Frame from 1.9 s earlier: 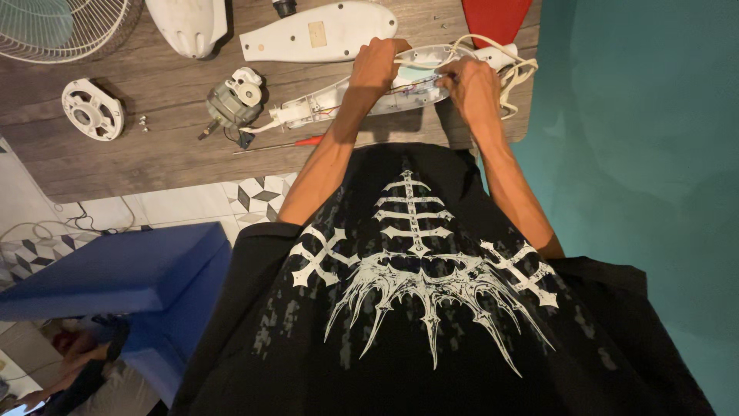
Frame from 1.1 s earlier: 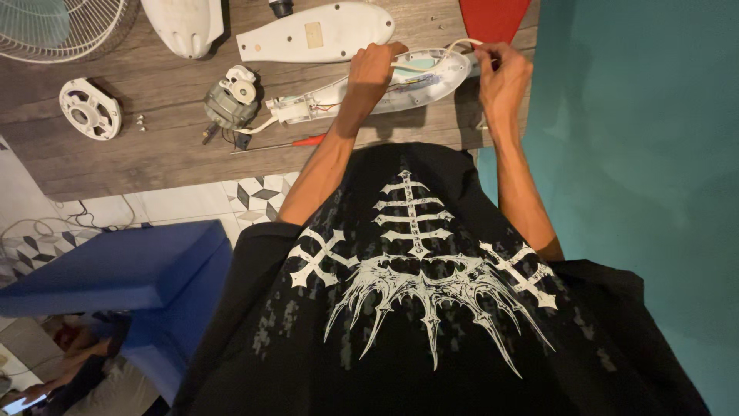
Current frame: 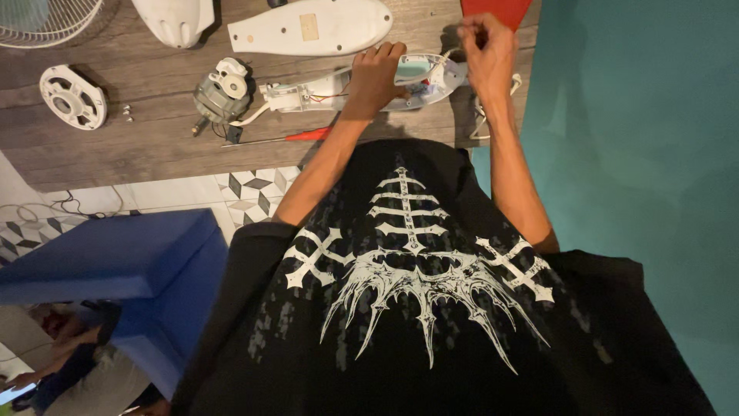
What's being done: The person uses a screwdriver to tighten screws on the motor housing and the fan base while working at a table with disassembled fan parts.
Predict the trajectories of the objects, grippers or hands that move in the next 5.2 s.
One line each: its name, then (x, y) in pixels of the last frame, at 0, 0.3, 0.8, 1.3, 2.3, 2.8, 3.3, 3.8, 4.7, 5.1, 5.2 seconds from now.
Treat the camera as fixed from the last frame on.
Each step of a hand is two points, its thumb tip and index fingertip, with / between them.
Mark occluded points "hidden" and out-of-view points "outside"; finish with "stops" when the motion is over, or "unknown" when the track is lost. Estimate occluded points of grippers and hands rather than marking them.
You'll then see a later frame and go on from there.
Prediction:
red screwdriver with yellow cap: (292, 138) (292, 138) (292, 138) (292, 138) (292, 138) (292, 138) (292, 138) (330, 145) (502, 173) (552, 145) (544, 138)
bundled white power cord: (490, 98) (509, 89) (512, 94) (520, 74) (502, 43) (499, 39) (505, 60) (437, 59) (441, 44) stops
left hand: (406, 97)/(402, 54) (408, 89)/(403, 56) (413, 89)/(405, 58) (410, 92)/(400, 74) (408, 92)/(395, 74) (406, 94)/(399, 66) (405, 93)/(395, 66) (400, 96)/(392, 57) (400, 91)/(389, 66) stops
right hand: (465, 30)/(466, 24) (464, 76)/(460, 70) (457, 89)/(457, 82) (455, 87)/(454, 78) (445, 87)/(444, 81) (445, 86)/(444, 80) (448, 92)/(447, 79) (346, 157)/(344, 131) (504, 174)/(515, 166) (550, 147)/(570, 142) (542, 140)/(564, 136)

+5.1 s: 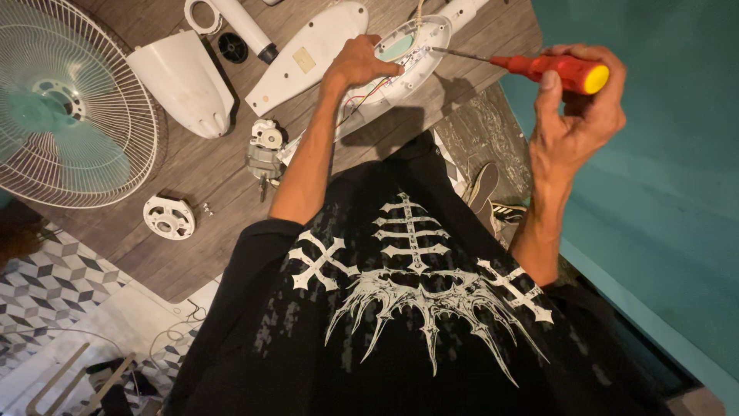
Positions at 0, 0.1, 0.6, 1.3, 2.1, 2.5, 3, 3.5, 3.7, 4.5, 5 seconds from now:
red screwdriver with yellow cap: (529, 67) (518, 63) (509, 61) (509, 62) (509, 61) (517, 62) (523, 58) (517, 59) (521, 59) (493, 45) (512, 53)
right hand: (550, 65)/(574, 50) (538, 62)/(564, 45) (531, 57)/(552, 43) (530, 58)/(550, 47) (532, 60)/(552, 45) (548, 61)/(571, 42) (557, 58)/(576, 43) (552, 55)/(569, 40) (556, 53)/(573, 41) (514, 50)/(539, 29) (537, 56)/(562, 39)

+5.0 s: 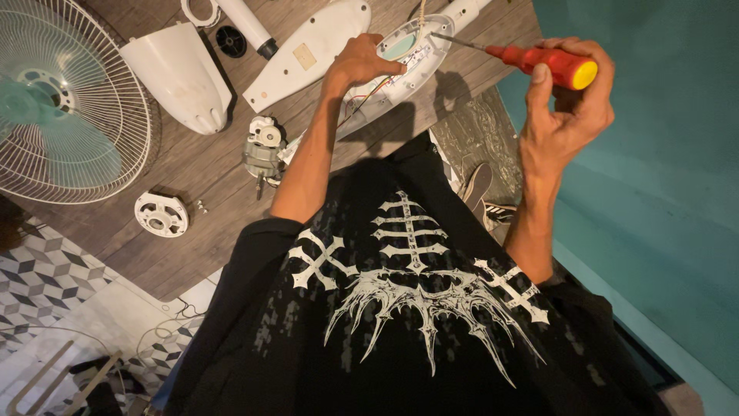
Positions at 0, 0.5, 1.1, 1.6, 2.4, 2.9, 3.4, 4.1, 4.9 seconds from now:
red screwdriver with yellow cap: (517, 57) (509, 65) (503, 67) (504, 68) (522, 63) (528, 66) (521, 64) (519, 62) (494, 60)
right hand: (541, 60)/(566, 44) (526, 70)/(551, 49) (517, 74)/(542, 53) (520, 71)/(545, 51) (560, 52)/(573, 63) (569, 54)/(576, 66) (558, 54)/(573, 63) (554, 54)/(573, 60) (505, 55)/(536, 39)

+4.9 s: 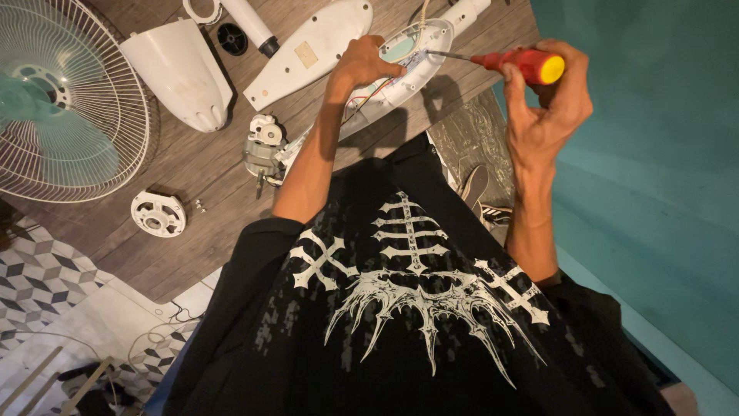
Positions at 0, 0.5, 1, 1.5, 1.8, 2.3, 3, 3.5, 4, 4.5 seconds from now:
red screwdriver with yellow cap: (499, 61) (493, 47) (492, 44) (497, 42) (496, 45) (490, 43) stops
right hand: (509, 56)/(541, 41) (497, 50)/(533, 4) (512, 47)/(530, 3) (533, 49)/(549, 4) (512, 42)/(534, 12) (507, 45)/(532, 5) (514, 45)/(525, 5) (511, 45)/(526, 1) (507, 45)/(523, 4) (507, 51)/(527, 1)

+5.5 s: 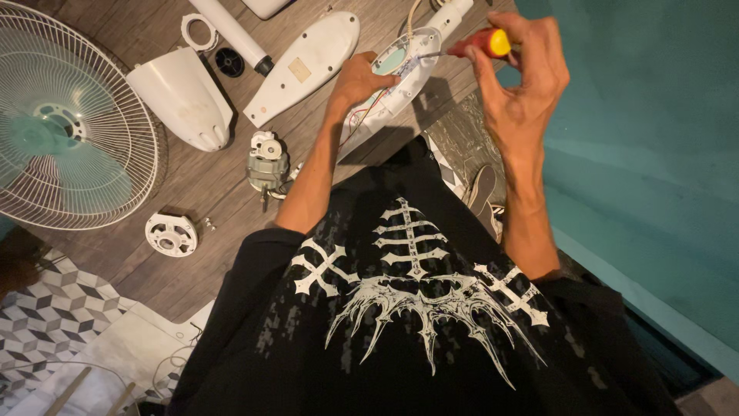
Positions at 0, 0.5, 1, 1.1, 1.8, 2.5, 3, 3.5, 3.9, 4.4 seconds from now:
red screwdriver with yellow cap: (464, 47) (460, 55) (469, 47) (466, 50) (464, 51) (465, 51) (468, 52) (465, 53) (466, 50) (490, 38)
right hand: (471, 44)/(494, 11) (469, 62)/(478, 17) (469, 50)/(506, 1) (481, 61)/(505, 7) (486, 59)/(496, 9) (480, 57)/(499, 7) (463, 46)/(490, 24) (484, 65)/(492, 17) (478, 53)/(496, 10) (511, 39)/(541, 2)

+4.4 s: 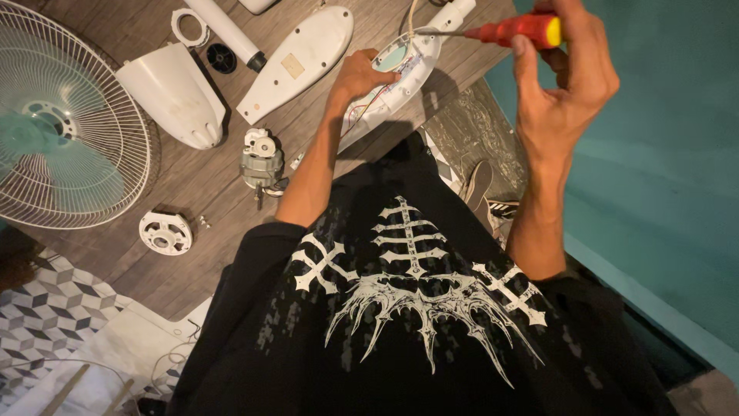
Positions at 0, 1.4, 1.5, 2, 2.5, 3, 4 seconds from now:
red screwdriver with yellow cap: (493, 32) outside outside (492, 50) (483, 90) (490, 95) (478, 94)
left hand: (396, 81)/(384, 68) (398, 81)/(384, 67) (396, 76)/(384, 63) (391, 64)/(380, 54) (392, 79)/(387, 61) (393, 97)/(389, 57) (386, 91)/(385, 62)
right hand: (515, 33)/outside outside outside (533, 45)/(570, 7) (521, 86)/(548, 61) (530, 93)/(561, 69) (516, 94)/(541, 70)

